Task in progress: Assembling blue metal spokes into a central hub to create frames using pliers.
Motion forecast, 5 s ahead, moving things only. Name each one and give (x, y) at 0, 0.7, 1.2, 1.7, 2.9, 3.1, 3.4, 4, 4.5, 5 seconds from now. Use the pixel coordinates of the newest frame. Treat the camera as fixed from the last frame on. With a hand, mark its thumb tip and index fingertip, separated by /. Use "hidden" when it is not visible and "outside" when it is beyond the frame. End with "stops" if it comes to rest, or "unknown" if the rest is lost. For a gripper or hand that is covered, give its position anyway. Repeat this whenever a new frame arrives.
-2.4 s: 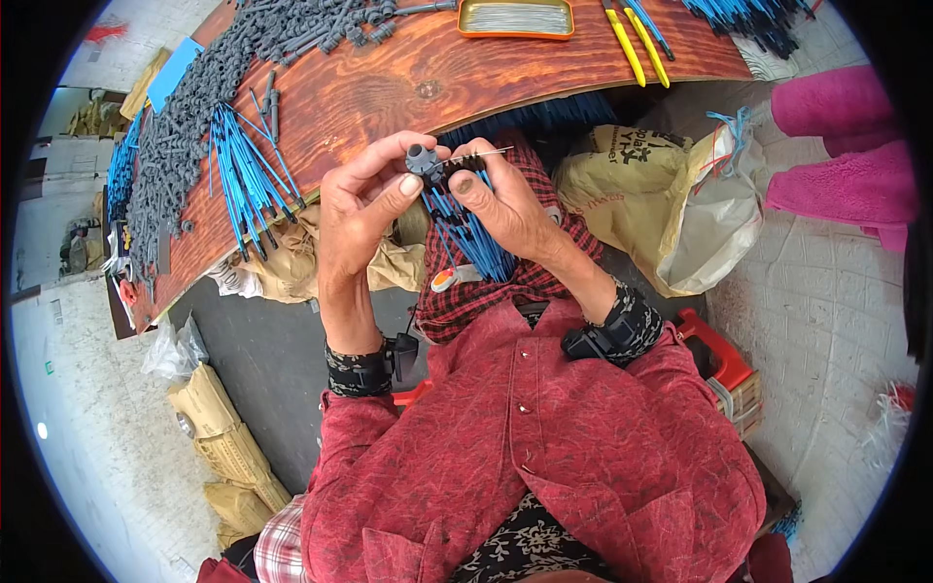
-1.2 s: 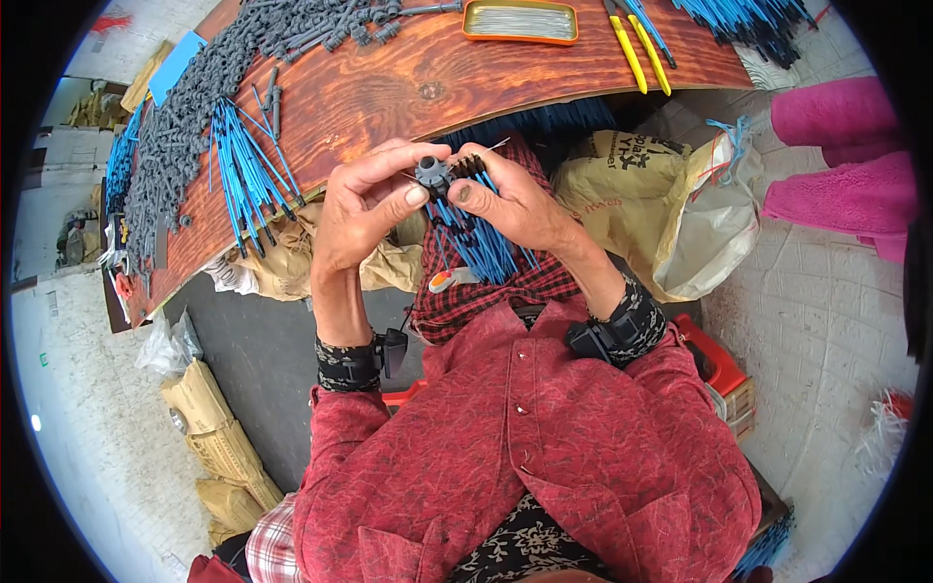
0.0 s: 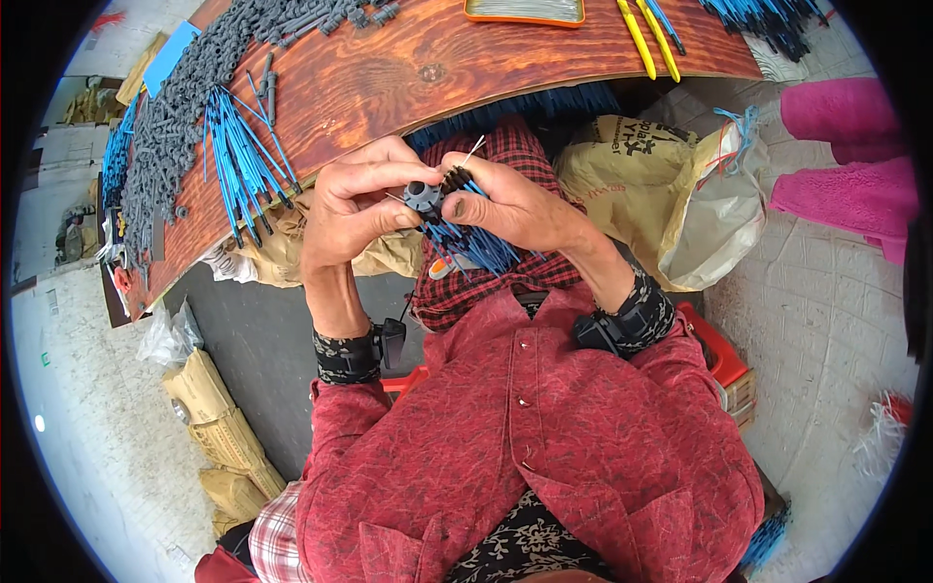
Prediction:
grey plastic hub: (421, 197) (419, 173) (433, 140) (442, 172) (431, 129) (427, 133) (428, 132) (434, 118) (420, 123) (430, 121)
bundle of blue spokes: (469, 236) (467, 233) (473, 215) (482, 237) (483, 216) (480, 218) (476, 217) stops
thin metal wire: (472, 150) (480, 138) (498, 129) (503, 150) (496, 121) (488, 119) (490, 131) (484, 125) (470, 122) (480, 121)
left hand: (417, 229)/(431, 171) (404, 207)/(434, 145) (423, 166)/(415, 94) (423, 186)/(445, 149) (436, 156)/(436, 111) (436, 156)/(438, 115) (431, 160)/(435, 120) (438, 144)/(441, 109) (427, 150)/(429, 111) (442, 149)/(439, 108)
right hand: (441, 210)/(422, 185) (438, 199)/(430, 175) (442, 172)/(456, 155) (453, 205)/(460, 183) (444, 168)/(463, 150) (438, 174)/(455, 148) (432, 195)/(458, 154) (459, 175)/(479, 141) (449, 180)/(470, 156) (452, 178)/(483, 156)

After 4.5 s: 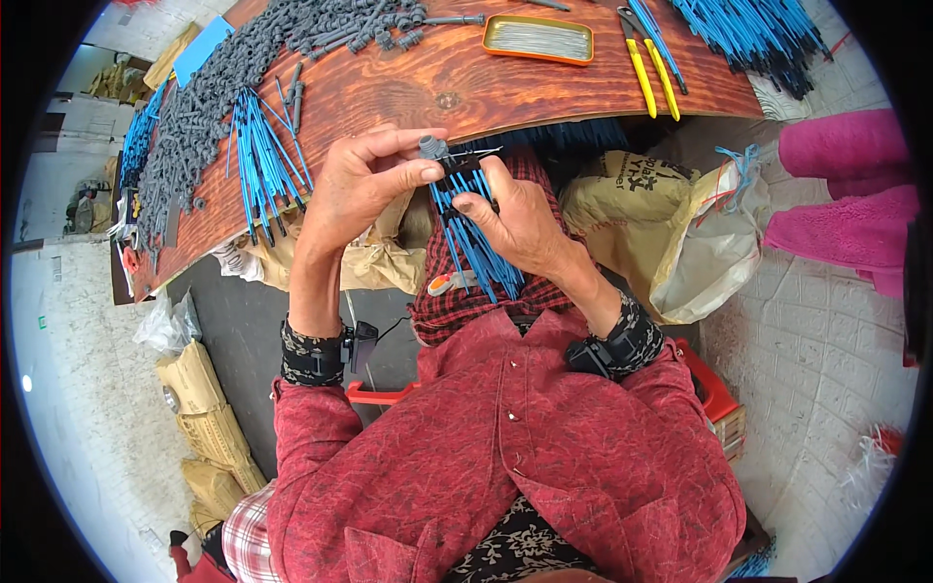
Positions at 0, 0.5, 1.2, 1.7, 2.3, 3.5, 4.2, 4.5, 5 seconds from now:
grey plastic hub: (433, 149) (442, 148) (434, 162) (445, 156) (438, 159) (430, 167) (424, 167) (431, 163) (434, 167)
left hand: (437, 175)/(442, 138) (451, 175)/(451, 137) (440, 186)/(448, 153) (443, 187)/(459, 147) (448, 183)/(449, 139) (438, 195)/(448, 151) (433, 192)/(440, 152) (439, 191)/(446, 145) (444, 191)/(447, 147)
right hand: (455, 204)/(476, 183) (458, 202)/(489, 184) (462, 194)/(478, 189) (460, 203)/(484, 185) (456, 201)/(485, 187) (473, 213)/(481, 207) stops

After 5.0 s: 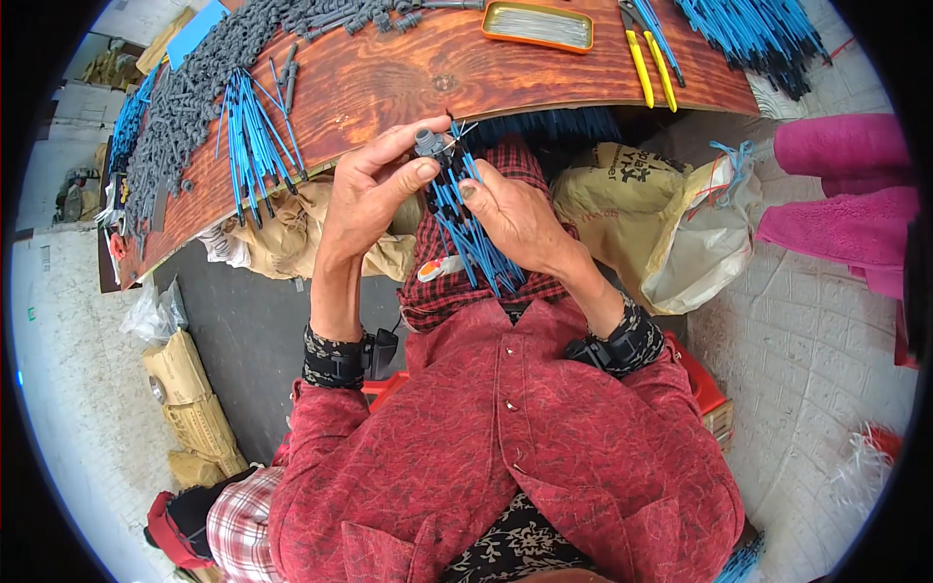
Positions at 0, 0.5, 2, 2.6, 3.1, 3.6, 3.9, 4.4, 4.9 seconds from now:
grey plastic hub: (429, 144) (431, 146) (401, 122) (416, 123) (414, 128) (423, 126) (424, 125) (421, 129) (402, 144)
bundle of blue spokes: (466, 223) (470, 225) (440, 205) (455, 211) (449, 214) (456, 213) (458, 214) (457, 216) (449, 220)
thin metal wire: (461, 134) (465, 139) (435, 122) (441, 125) hidden hidden hidden (445, 129) (432, 142)
left hand: (438, 169)/(442, 125) (437, 175)/(443, 125) (409, 137)/(417, 97) (422, 136)/(430, 104) (416, 143)/(429, 110) (426, 138)/(438, 106) (426, 138)/(439, 105) (430, 144)/(439, 109) (418, 157)/(417, 121)
right hand: (463, 188)/(477, 191) (455, 189)/(471, 188) (420, 187)/(459, 177) (451, 184)/(477, 180) (448, 181)/(468, 185) (453, 184)/(479, 181) (453, 183)/(475, 165) (451, 177)/(470, 170) (445, 188)/(458, 179)

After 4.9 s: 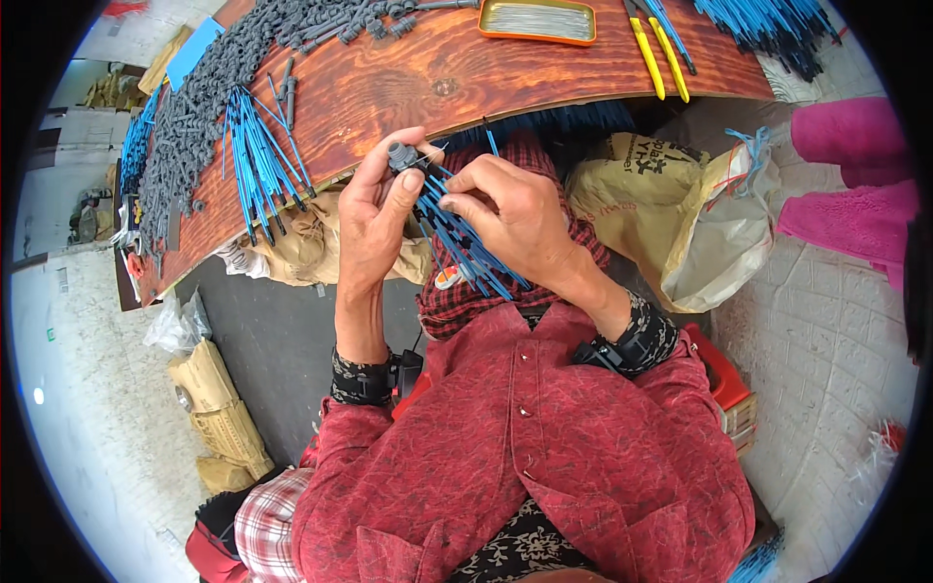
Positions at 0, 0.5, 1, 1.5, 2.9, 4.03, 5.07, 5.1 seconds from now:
grey plastic hub: (404, 157) (405, 154) (406, 153) (402, 158) (402, 160) (359, 155) stops
bundle of blue spokes: (458, 233) (455, 229) (453, 228) (446, 229) (452, 237) (429, 229) (417, 232) (419, 230)
thin metal wire: (434, 153) (435, 149) (436, 145) (431, 151) hidden hidden (406, 161) (406, 159)
left hand: (420, 171)/(417, 132) (420, 170)/(419, 130) (419, 168)/(420, 130) (414, 171)/(418, 134) (417, 178)/(421, 138) (377, 170)/(385, 136) stops
right hand: (452, 200)/(464, 190) (454, 191)/(463, 181) (457, 189)/(462, 182) (456, 202)/(462, 195) (451, 193)/(455, 186) (445, 199)/(452, 182) (424, 185)/(424, 172) (423, 181)/(422, 164)

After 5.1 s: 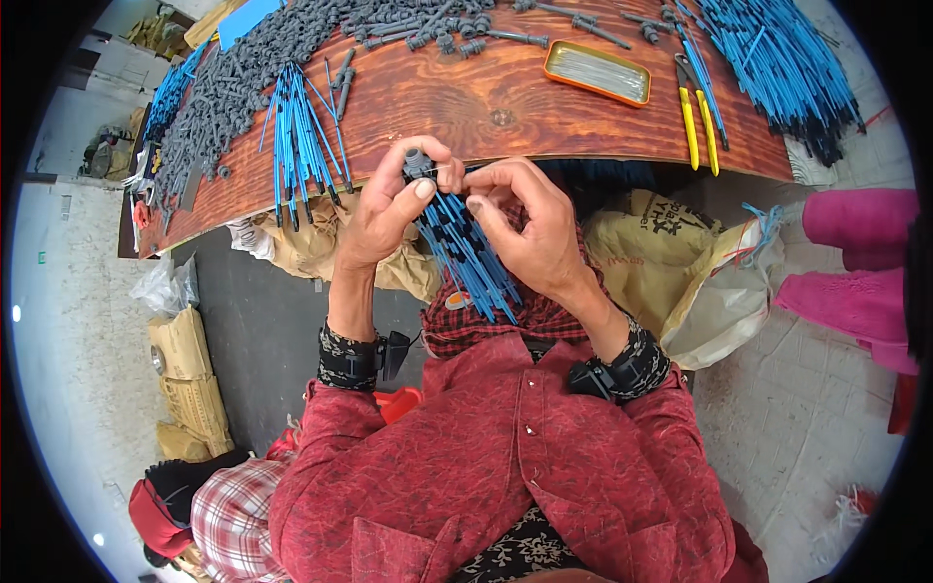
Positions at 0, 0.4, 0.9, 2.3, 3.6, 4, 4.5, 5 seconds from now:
grey plastic hub: (418, 166) (443, 159) (461, 151) (463, 161) (471, 149) (483, 148) (489, 144) (475, 142)
bundle of blue spokes: (465, 248) (478, 246) (484, 244) (475, 250) (478, 247) (482, 260) (481, 262) (477, 248)
yellow-handled pliers: (695, 117) (695, 117) (695, 117) (687, 116) (584, 190) (587, 180) (587, 175) (574, 184)
thin metal wire: (465, 178) (472, 164) (492, 177) (491, 181) hidden hidden hidden hidden
left hand: (432, 186)/(445, 155) (460, 177)/(465, 154) (477, 169)/(487, 149) (479, 184)/(492, 157) (488, 166)/(495, 138) (495, 169)/(498, 139) (497, 166)/(497, 134) (487, 158)/(493, 135)
right hand: (474, 202)/(477, 186) (486, 179)/(488, 158) (499, 185)/(511, 182) (672, 126)/(658, 133) (602, 235)/(614, 221) (607, 229)/(616, 219) (604, 222)/(631, 213) (580, 225)/(604, 212)

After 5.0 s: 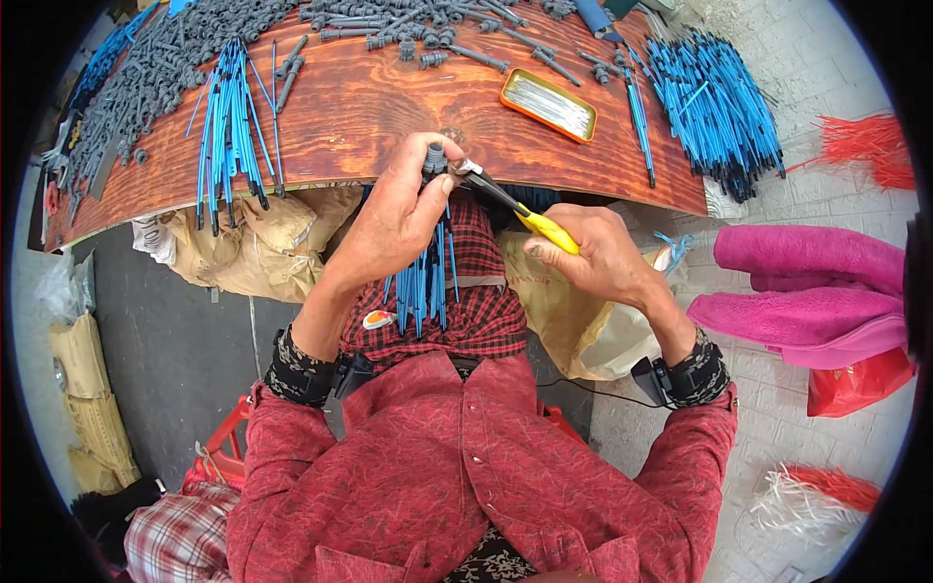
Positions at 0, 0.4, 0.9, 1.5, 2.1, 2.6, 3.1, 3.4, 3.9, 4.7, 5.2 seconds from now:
grey plastic hub: (434, 160) (428, 158) (441, 174) (449, 176) (453, 178) (450, 177) (453, 180) (456, 186) (446, 195) (439, 200) (451, 209)
bundle of blue spokes: (424, 270) (424, 263) (438, 269) (441, 274) (441, 279) (440, 279) (441, 282) (441, 283) (440, 282) (445, 283) (452, 286)
yellow-handled pliers: (523, 213) (515, 209) (497, 159) (514, 165) (539, 203) (536, 200) (540, 209) (549, 219) (534, 244) (515, 251) (548, 278)
thin metal wire: hidden hidden (469, 205) (476, 205) hidden hidden hidden hidden (469, 230) (467, 232) hidden
left hand: (445, 178)/(453, 156) (443, 179)/(449, 160) (458, 199)/(466, 168) (461, 199)/(467, 170) (468, 203)/(480, 164) (466, 201)/(479, 165) (467, 204)/(478, 172) (470, 213)/(482, 175) (466, 224)/(476, 189) (467, 230)/(473, 202) (472, 242)/(487, 209)
right hand: (526, 252)/(545, 240) (524, 243)/(528, 230) (491, 208)/(477, 179) (506, 226)/(490, 196) (587, 236)/(556, 195) (585, 231)/(554, 192) (582, 240)/(558, 216) (581, 256)/(566, 232) (542, 284)/(538, 283) (522, 281)/(513, 283) (579, 289)/(591, 320)

